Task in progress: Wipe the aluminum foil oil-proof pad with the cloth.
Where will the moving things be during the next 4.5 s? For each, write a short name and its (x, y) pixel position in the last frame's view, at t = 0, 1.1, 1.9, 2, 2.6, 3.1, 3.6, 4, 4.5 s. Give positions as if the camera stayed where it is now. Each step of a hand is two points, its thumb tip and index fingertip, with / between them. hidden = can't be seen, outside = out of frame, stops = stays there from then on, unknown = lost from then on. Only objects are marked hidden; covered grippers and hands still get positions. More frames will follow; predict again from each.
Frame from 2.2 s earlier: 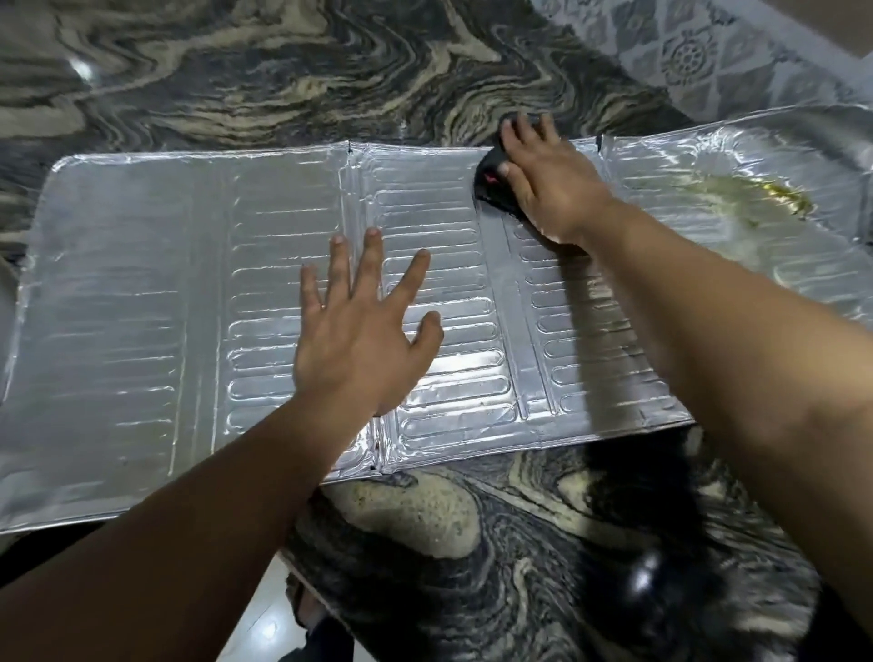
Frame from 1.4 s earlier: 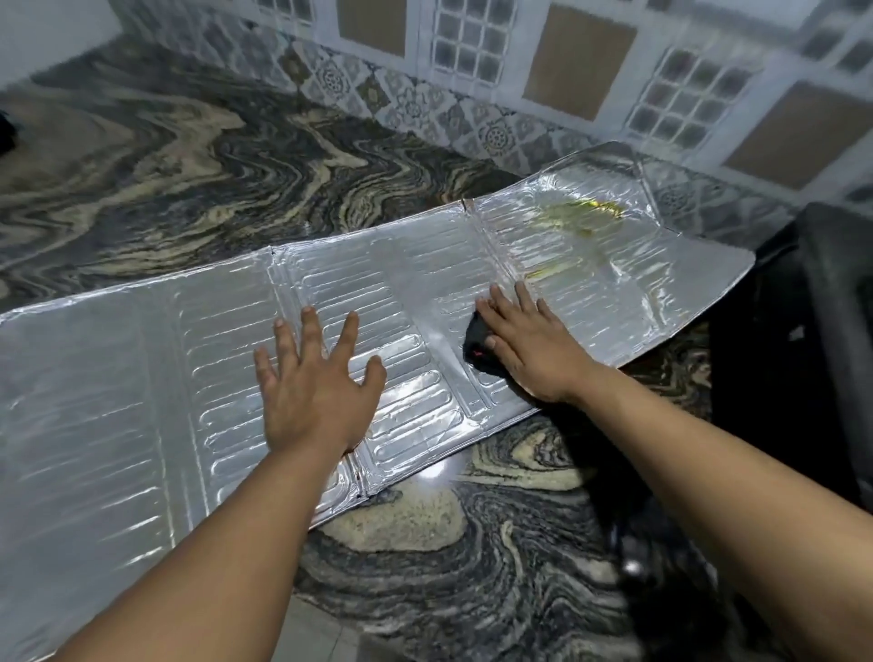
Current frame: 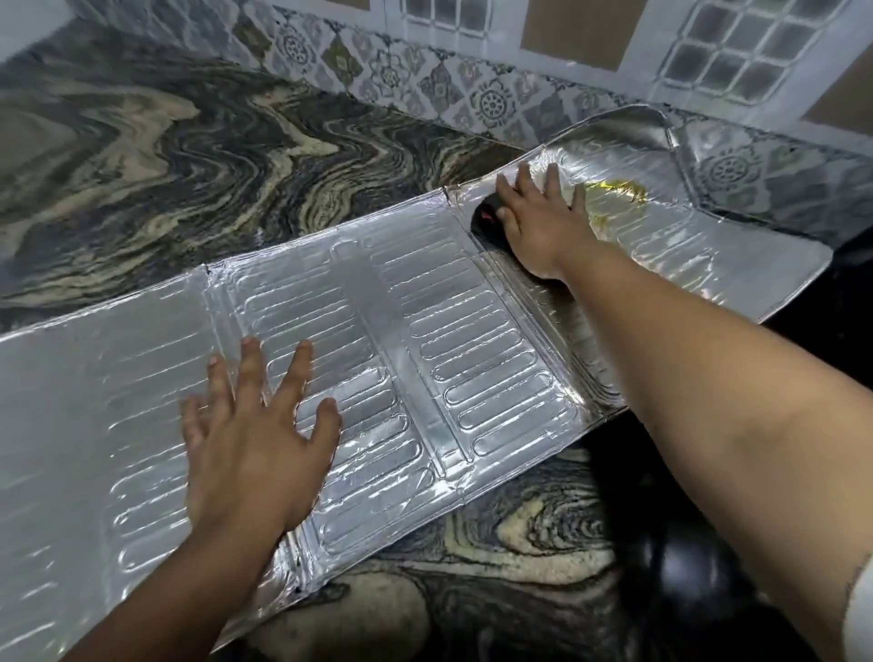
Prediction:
black cloth with red stripe: (492, 227) (576, 327) (607, 297) (602, 289) (539, 188) (619, 225) (630, 322) (608, 321) (657, 241)
left hand: (327, 397)/(299, 337) (451, 342)/(441, 293) (451, 346)/(440, 289) (451, 345)/(440, 290) (449, 350)/(438, 295) (450, 342)/(437, 287) stops
right hand: (504, 209)/(502, 175) (596, 333)/(630, 272) (592, 289)/(664, 282) (575, 285)/(656, 274) (535, 182)/(572, 154) (620, 230)/(659, 210) (624, 339)/(671, 306) (600, 336)/(659, 310) (647, 248)/(707, 235)

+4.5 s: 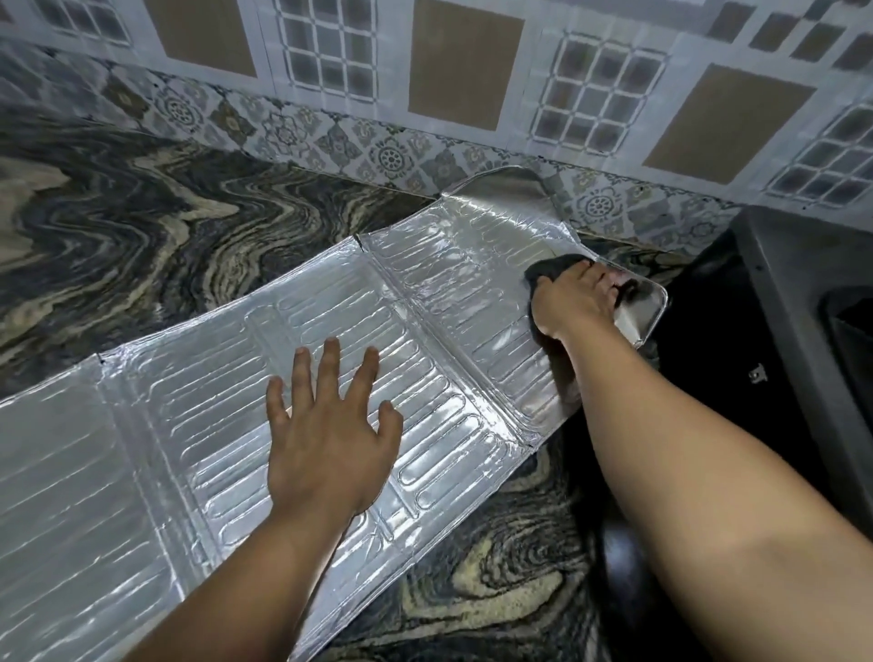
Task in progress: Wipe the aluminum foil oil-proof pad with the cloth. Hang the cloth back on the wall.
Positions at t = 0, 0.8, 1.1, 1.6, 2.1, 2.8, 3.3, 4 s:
black cloth with red stripe: (554, 272) (426, 261) (440, 278) (489, 406) (716, 637) hidden outside outside
left hand: (384, 398)/(365, 343) (384, 398)/(364, 345) (386, 400)/(367, 345) (425, 338)/(427, 271) (634, 423)/(634, 410) outside outside outside
right hand: (546, 279)/(592, 263) (448, 270)/(407, 245) (456, 296)/(422, 257) (489, 389)/(487, 315) (781, 490)/(722, 472) outside outside outside

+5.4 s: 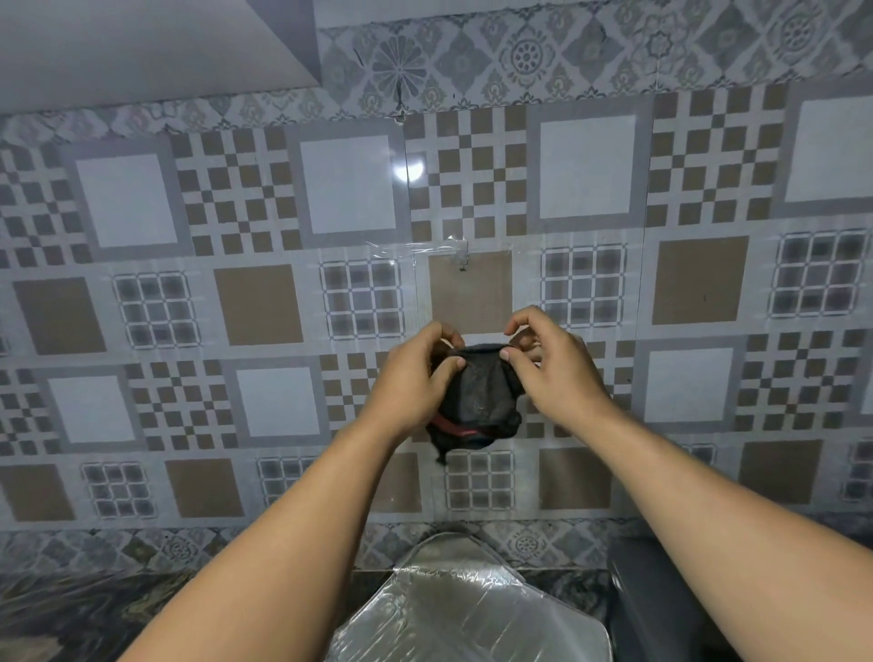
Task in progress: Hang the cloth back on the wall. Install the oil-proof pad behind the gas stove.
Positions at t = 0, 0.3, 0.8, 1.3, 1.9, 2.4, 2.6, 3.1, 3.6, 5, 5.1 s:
black cloth with red stripe: (477, 397) (467, 349) (461, 296) (458, 305) (459, 297) stops
aluminum foil oil-proof pad: (457, 621) (457, 621) (457, 621) (457, 621) (457, 621) (457, 621) (457, 621) (457, 621) (457, 621) outside outside
left hand: (461, 353)/(460, 345) (448, 311)/(463, 313) (444, 267)/(457, 245) (436, 351)/(443, 281) (437, 398)/(427, 344) (430, 572)/(396, 464) outside/(330, 619) outside outside unknown
right hand: (504, 347)/(505, 336) (498, 315)/(471, 303) (475, 271)/(462, 246) (485, 311)/(472, 265) (527, 387)/(523, 338) (567, 550)/(547, 459) outside/(530, 563) outside outside (168, 616)/(145, 616) (150, 586)/(117, 592)

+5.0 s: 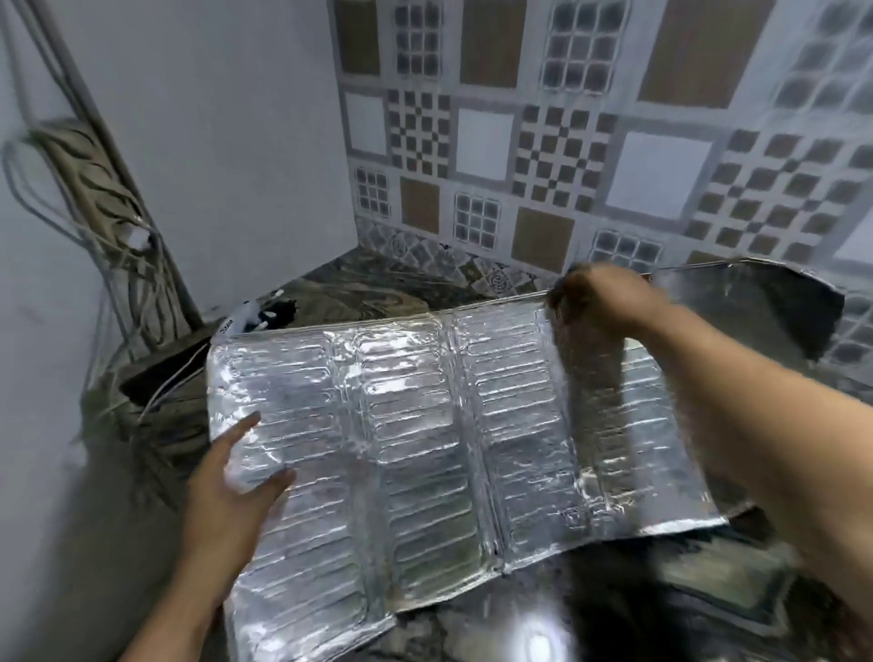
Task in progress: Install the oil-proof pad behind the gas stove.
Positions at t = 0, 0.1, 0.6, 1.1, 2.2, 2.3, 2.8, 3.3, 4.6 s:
aluminum foil oil-proof pad: (570, 416) (559, 389) (581, 304) (645, 296) outside outside outside outside outside
left hand: (296, 468)/(268, 412) (284, 437)/(252, 382) (327, 366)/(292, 311) (354, 351)/(316, 292) (601, 371)/(604, 306) (617, 380)/(622, 317) (796, 476)/(827, 413) outside outside
right hand: (569, 303)/(552, 297) (573, 276)/(551, 272) (679, 232)/(641, 225) (794, 209)/(738, 202) outside outside outside outside outside

